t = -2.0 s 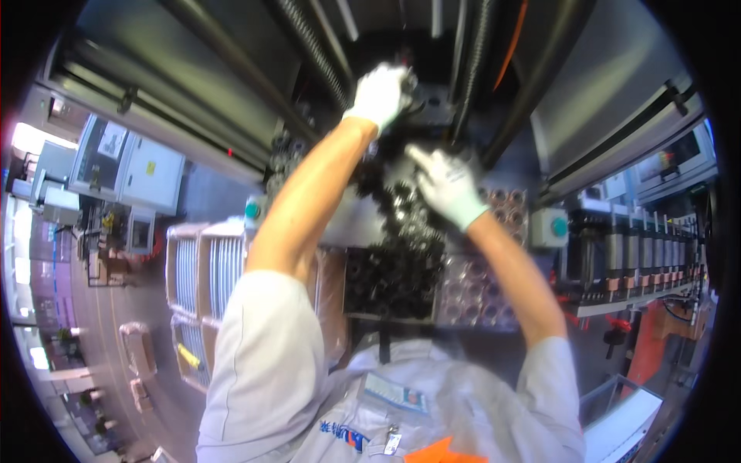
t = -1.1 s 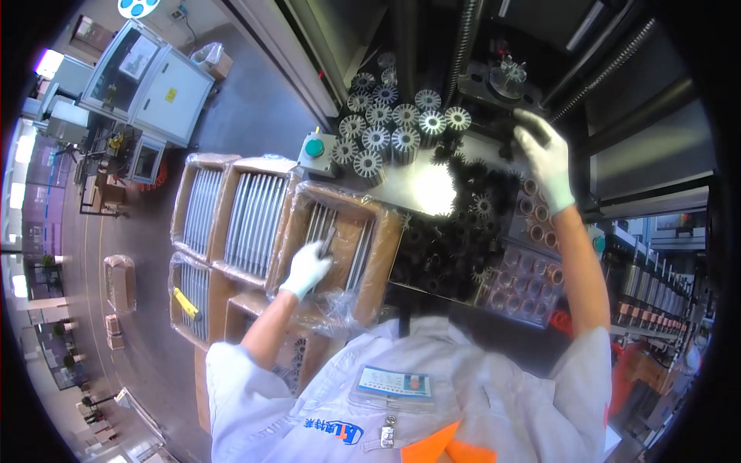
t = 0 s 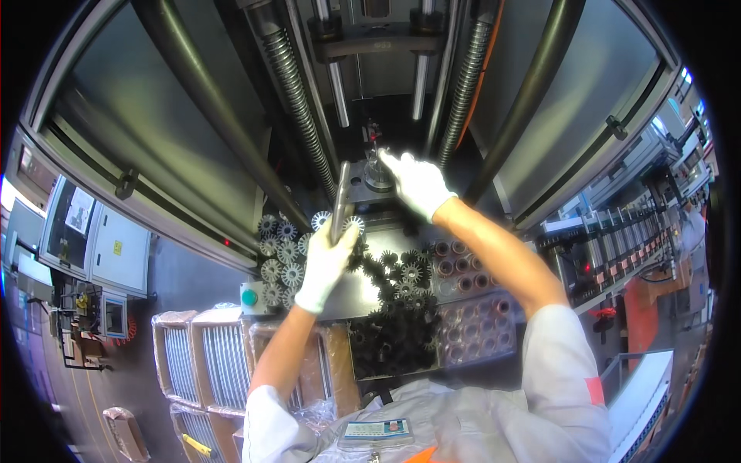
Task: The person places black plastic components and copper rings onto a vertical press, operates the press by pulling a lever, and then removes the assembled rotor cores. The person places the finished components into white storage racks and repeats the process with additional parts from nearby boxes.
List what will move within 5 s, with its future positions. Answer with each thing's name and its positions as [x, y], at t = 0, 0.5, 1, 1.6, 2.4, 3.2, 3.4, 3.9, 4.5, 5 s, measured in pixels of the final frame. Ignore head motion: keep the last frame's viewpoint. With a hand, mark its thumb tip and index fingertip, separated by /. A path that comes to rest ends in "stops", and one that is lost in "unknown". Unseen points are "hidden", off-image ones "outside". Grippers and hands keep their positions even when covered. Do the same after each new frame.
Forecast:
steel shaft: [340, 203] [365, 82] [365, 91] [365, 91] hidden hidden hidden hidden hidden hidden
pair of finished rotors: hidden hidden hidden hidden hidden [667, 221] [667, 221] [661, 220] [670, 216] [684, 232]
pair of finished rotors: hidden hidden hidden hidden hidden [671, 217] [671, 217] [663, 218] [670, 216] [682, 228]
left hand: [359, 225]/[351, 209] [384, 85]/[382, 97] [387, 94]/[361, 86] [534, 371]/[535, 354] [634, 374]/[629, 372] [672, 225]/[660, 217] [662, 214]/[651, 210] [655, 218]/[650, 219] [669, 217]/[662, 216] [685, 237]/[677, 229]
right hand: [400, 173]/[383, 153] [484, 264]/[476, 247] [545, 253]/[548, 230] [551, 309]/[548, 296] [612, 384]/[611, 382] [669, 282]/[665, 279] [678, 244]/[674, 240] [664, 212]/[660, 216] [671, 212]/[667, 214] [687, 233]/[677, 225]

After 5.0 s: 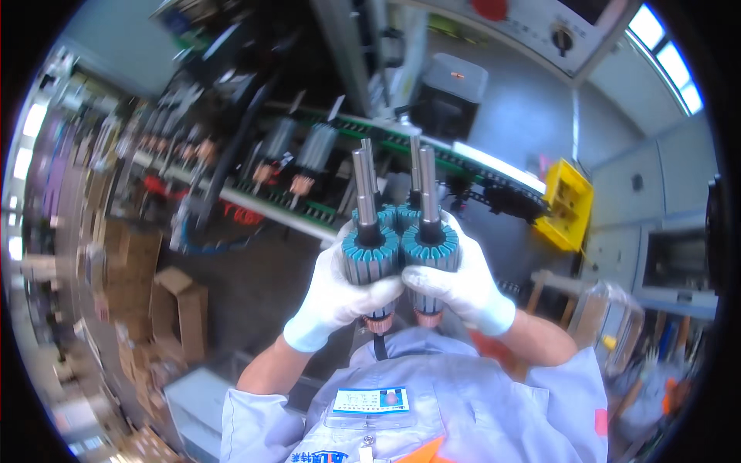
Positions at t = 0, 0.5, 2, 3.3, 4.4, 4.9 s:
pair of finished rotors: [372, 247] [305, 452] outside hidden hidden hidden
pair of finished rotors: [426, 247] [339, 430] outside hidden hidden hidden
left hand: [402, 282]/[395, 226] outside/[313, 444] outside outside [119, 160]/[121, 155] [141, 138]/[142, 134]
right hand: [404, 276]/[411, 216] [368, 454]/[337, 421] outside outside [121, 187]/[123, 176] [130, 160]/[131, 152]

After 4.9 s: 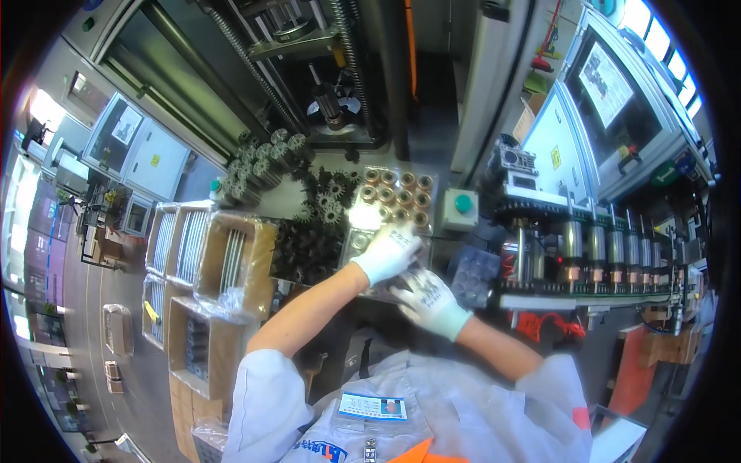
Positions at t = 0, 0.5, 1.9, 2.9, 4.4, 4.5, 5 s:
copper commutator ring: [350, 223] [290, 186] hidden [333, 117] hidden hidden hidden
assembled rotor with shaft: [328, 103] [328, 103] [543, 243] hidden hidden hidden hidden
black plastic end cap: hidden hidden hidden [312, 177] [347, 90] [332, 90] hidden
slotted steel rotor core: hidden hidden hidden [251, 195] [278, 128] [287, 104] [333, 78]
left hand: [416, 258]/[413, 249] [289, 195]/[296, 190] [338, 133]/[339, 114] [224, 189]/[222, 175] [276, 141]/[264, 129] [285, 119]/[274, 108] [335, 84]/[329, 73]
right hand: [402, 309]/[396, 290] [335, 130]/[361, 99] [531, 234]/[554, 237] [314, 188]/[318, 172] [353, 87]/[355, 78] [342, 96]/[350, 85] [337, 185]/[338, 177]

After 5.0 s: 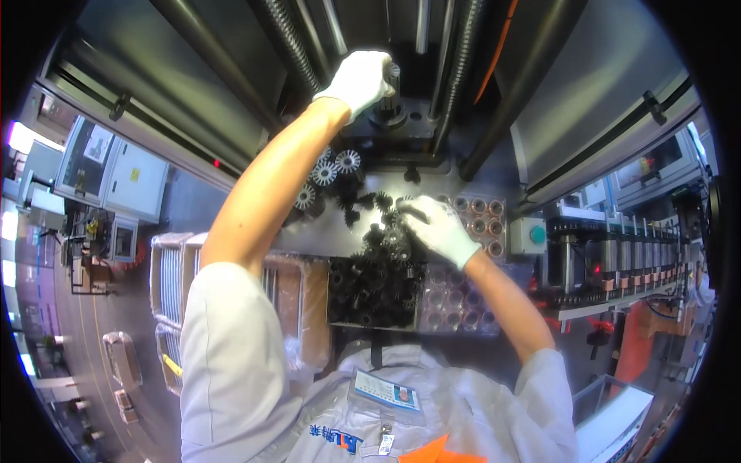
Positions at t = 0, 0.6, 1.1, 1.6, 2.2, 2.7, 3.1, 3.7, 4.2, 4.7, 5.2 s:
slotted steel rotor core: [389, 81] [383, 102] stops
black plastic end cap: hidden [350, 204] [386, 185] [397, 140] [386, 86] [382, 91] stops
steel shaft: hidden [297, 305] [282, 297] [266, 342] [262, 287] [309, 141] [362, 27] outside [361, 16] stops
empty clear plastic tray: [460, 299] [460, 299] [460, 299] [460, 299] [460, 299] [460, 299] [460, 299] [460, 299] [460, 299] [474, 312] [508, 339]
left hand: [391, 88]/[382, 74] [279, 226]/[275, 219] [285, 306]/[275, 301] [272, 349]/[273, 340] [278, 310]/[279, 293] [334, 164]/[343, 161] [384, 52]/[388, 51] outside/[371, 1] [365, 291]/[364, 271] [430, 292]/[430, 270] [519, 257]/[532, 237]
right hand: [406, 218]/[402, 206] [359, 222]/[355, 219] [387, 191]/[379, 176] [400, 143]/[396, 129] [396, 87]/[388, 78] [399, 86]/[386, 66] [431, 144]/[421, 121] [543, 244]/[544, 228] [530, 244]/[532, 227] [507, 312]/[512, 295] [511, 360]/[511, 357]

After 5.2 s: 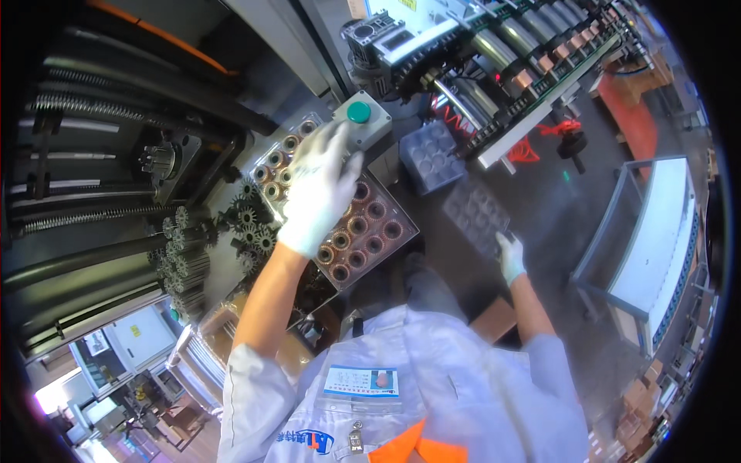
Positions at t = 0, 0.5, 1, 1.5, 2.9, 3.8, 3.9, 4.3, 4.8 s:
empty clear plastic tray: [477, 215] [434, 153] stops
copper commutator ring: [340, 273] [340, 273] [339, 274] [339, 273] outside [280, 452] [274, 440] [294, 398] [276, 365]
slotted steel rotor core: hidden hidden hidden hidden [328, 423] [229, 408] [209, 370] [203, 281] [198, 284]
left hand: [355, 155]/[348, 125] [337, 298]/[331, 287] [340, 291]/[339, 281] [352, 282]/[346, 274] [338, 458]/[337, 455] [291, 445]/[288, 441] [285, 431]/[280, 428] [307, 392]/[301, 389] [289, 364]/[287, 355]
right hand: [497, 233]/[497, 228] [452, 173]/[457, 174] [452, 206]/[459, 199] [439, 228]/[435, 224] [334, 420]/[335, 427] [248, 418]/[233, 411] [223, 381]/[208, 369] [208, 290]/[204, 279] [199, 250]/[186, 231]

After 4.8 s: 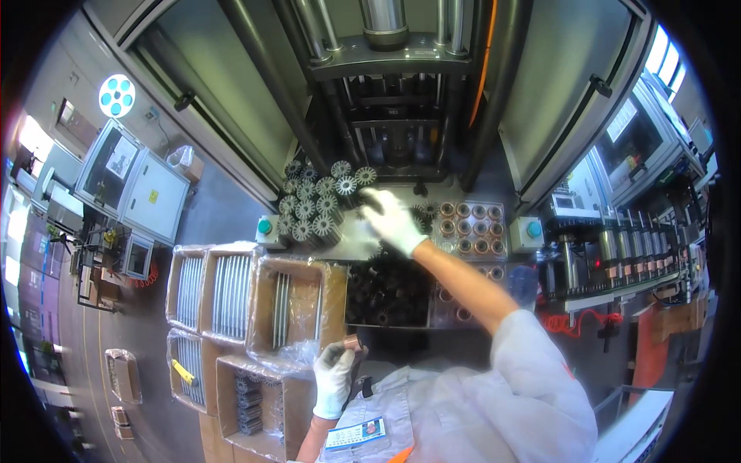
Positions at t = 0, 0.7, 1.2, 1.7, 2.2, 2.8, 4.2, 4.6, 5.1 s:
copper commutator ring: [352, 343] [343, 281] [353, 227] hidden hidden [402, 148] hidden hidden hidden
assembled rotor with shaft: [399, 144] [396, 129] [390, 119] [525, 237] [584, 242] hidden hidden hidden hidden
black plastic end cap: hidden hidden hidden hidden hidden hidden [442, 250] [431, 209] [396, 118]
left hand: [349, 350]/[350, 343] [343, 288]/[347, 286] [350, 239]/[345, 237] [390, 150]/[388, 145] [395, 153]/[381, 149] [371, 173]/[367, 151] [282, 239]/[276, 221] [319, 249]/[320, 230] [328, 251]/[319, 238]
right hand: [364, 211]/[365, 189] [381, 139]/[404, 125] [376, 127]/[400, 113] [510, 256]/[525, 240] [573, 248]/[589, 239] [440, 243]/[442, 226] [447, 249]/[443, 238] [428, 215]/[424, 203] [405, 117]/[404, 105]

